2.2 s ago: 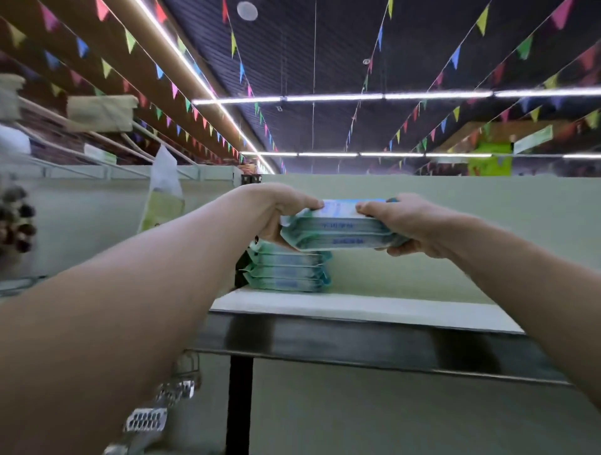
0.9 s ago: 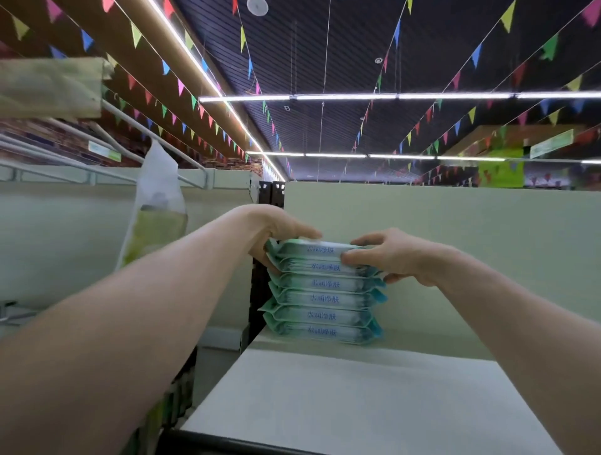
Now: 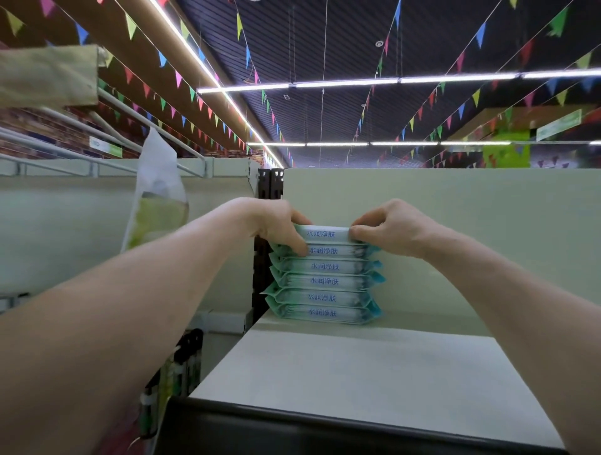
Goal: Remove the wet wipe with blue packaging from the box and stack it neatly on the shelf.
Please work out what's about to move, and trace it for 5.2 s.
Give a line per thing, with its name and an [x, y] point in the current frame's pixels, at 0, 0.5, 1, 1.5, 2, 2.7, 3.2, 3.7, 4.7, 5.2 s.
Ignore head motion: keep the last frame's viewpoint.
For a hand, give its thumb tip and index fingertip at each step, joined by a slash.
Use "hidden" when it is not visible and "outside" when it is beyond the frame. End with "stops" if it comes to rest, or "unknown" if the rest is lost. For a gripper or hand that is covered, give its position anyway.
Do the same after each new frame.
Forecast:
pair of blue wet wipe packs: [325, 242] [326, 244] [325, 250] [376, 286] stops
left hand: [309, 248]/[318, 229] [317, 256]/[325, 239] [312, 250]/[311, 236] [340, 255]/[345, 221] outside unknown
right hand: [347, 229]/[344, 229] [339, 253]/[331, 237] [342, 255]/[339, 244] [398, 271]/[386, 237] outside unknown

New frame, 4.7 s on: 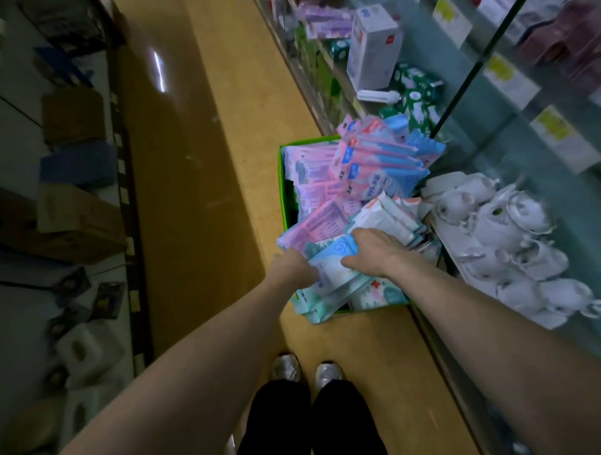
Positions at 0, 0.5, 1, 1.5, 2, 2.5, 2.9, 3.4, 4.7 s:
pair of blue wet wipe packs: [332, 277] [328, 279] [329, 286] [318, 251] [240, 184] hidden hidden hidden hidden
left hand: [318, 267]/[298, 259] [324, 280]/[302, 297] [315, 278]/[306, 307] [301, 237]/[283, 252] [228, 171]/[199, 167] outside unknown
right hand: [343, 258]/[354, 238] [333, 259]/[349, 235] [337, 264]/[348, 253] [334, 240]/[330, 236] [270, 168]/[269, 161] outside unknown

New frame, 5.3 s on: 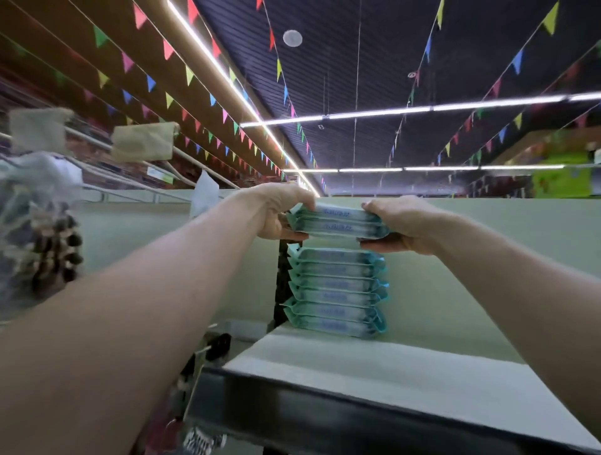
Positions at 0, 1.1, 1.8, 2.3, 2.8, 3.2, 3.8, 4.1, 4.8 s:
pair of blue wet wipe packs: [337, 221] [334, 235] [333, 234] [332, 236] [336, 236] [338, 236] [344, 238] [322, 249] [322, 249]
left hand: [319, 215]/[305, 207] [327, 248]/[329, 227] [325, 244]/[326, 227] [340, 219]/[317, 227] [339, 221]/[329, 221] [345, 231]/[337, 227] [342, 229]/[339, 204] [349, 244]/[348, 225] [442, 272]/[447, 233]
right hand: [357, 205]/[361, 220] [355, 240]/[357, 225] [370, 223]/[367, 229] [354, 271]/[363, 234] [355, 268]/[366, 209] [348, 255]/[347, 217] [348, 256]/[348, 213] [360, 273]/[357, 227] [468, 305]/[468, 246]

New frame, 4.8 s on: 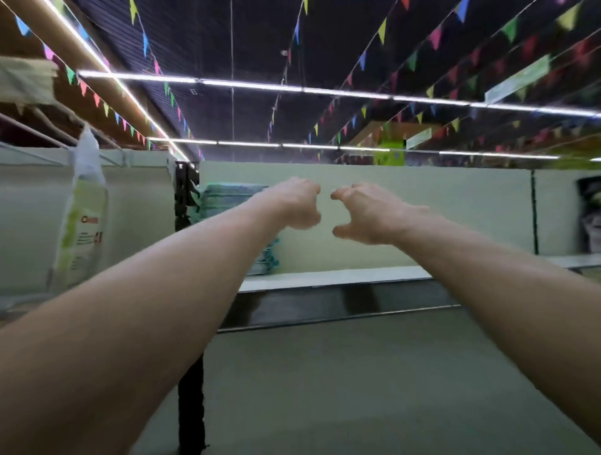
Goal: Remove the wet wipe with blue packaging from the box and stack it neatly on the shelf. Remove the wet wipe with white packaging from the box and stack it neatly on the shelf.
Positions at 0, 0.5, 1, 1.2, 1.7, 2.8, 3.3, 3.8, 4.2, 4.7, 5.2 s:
left hand: [316, 210]/[318, 185] [522, 241]/[524, 202] unknown
right hand: [331, 228]/[330, 191] [573, 271]/[568, 214] unknown

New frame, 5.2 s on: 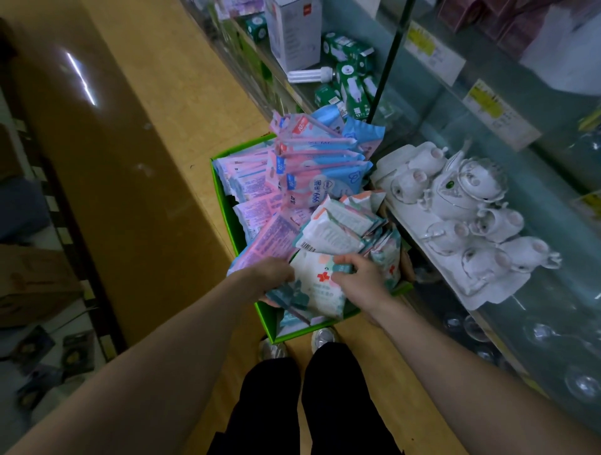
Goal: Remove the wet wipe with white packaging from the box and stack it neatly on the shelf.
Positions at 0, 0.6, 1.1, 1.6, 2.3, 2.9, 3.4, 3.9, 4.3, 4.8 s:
pair of white leaf-print wet wipe packs: [315, 285] [307, 285] [297, 295] [293, 254] [292, 217] [125, 144] hidden hidden hidden hidden
left hand: [288, 278]/[291, 278] [304, 266]/[300, 281] [308, 250]/[288, 258] [289, 210]/[282, 237] [276, 176]/[259, 190] [70, 122]/[78, 148] unknown
right hand: [334, 275]/[331, 262] [318, 277]/[328, 275] [310, 268]/[314, 276] [298, 237]/[290, 253] [291, 222]/[291, 220] [131, 97]/[148, 101] unknown

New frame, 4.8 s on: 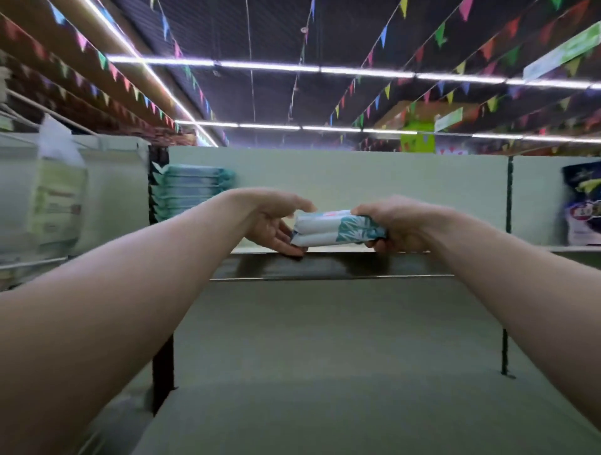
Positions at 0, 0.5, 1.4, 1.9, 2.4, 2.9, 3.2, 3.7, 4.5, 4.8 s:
pair of white leaf-print wet wipe packs: [335, 228] [286, 236] [265, 241] [261, 240] [261, 240] [261, 238] [267, 238] hidden hidden hidden
left hand: [315, 215]/[298, 219] [273, 234]/[267, 232] [242, 239]/[245, 236] [244, 232]/[246, 223] [237, 238]/[241, 235] [245, 233]/[252, 218] [262, 235]/[266, 220] [336, 227]/[337, 210] outside unknown
right hand: [352, 214]/[353, 227] [298, 224]/[300, 238] [279, 246]/[278, 238] [266, 233]/[269, 222] [273, 241]/[268, 234] [269, 238]/[266, 224] [287, 234]/[289, 225] [360, 231]/[362, 218] unknown

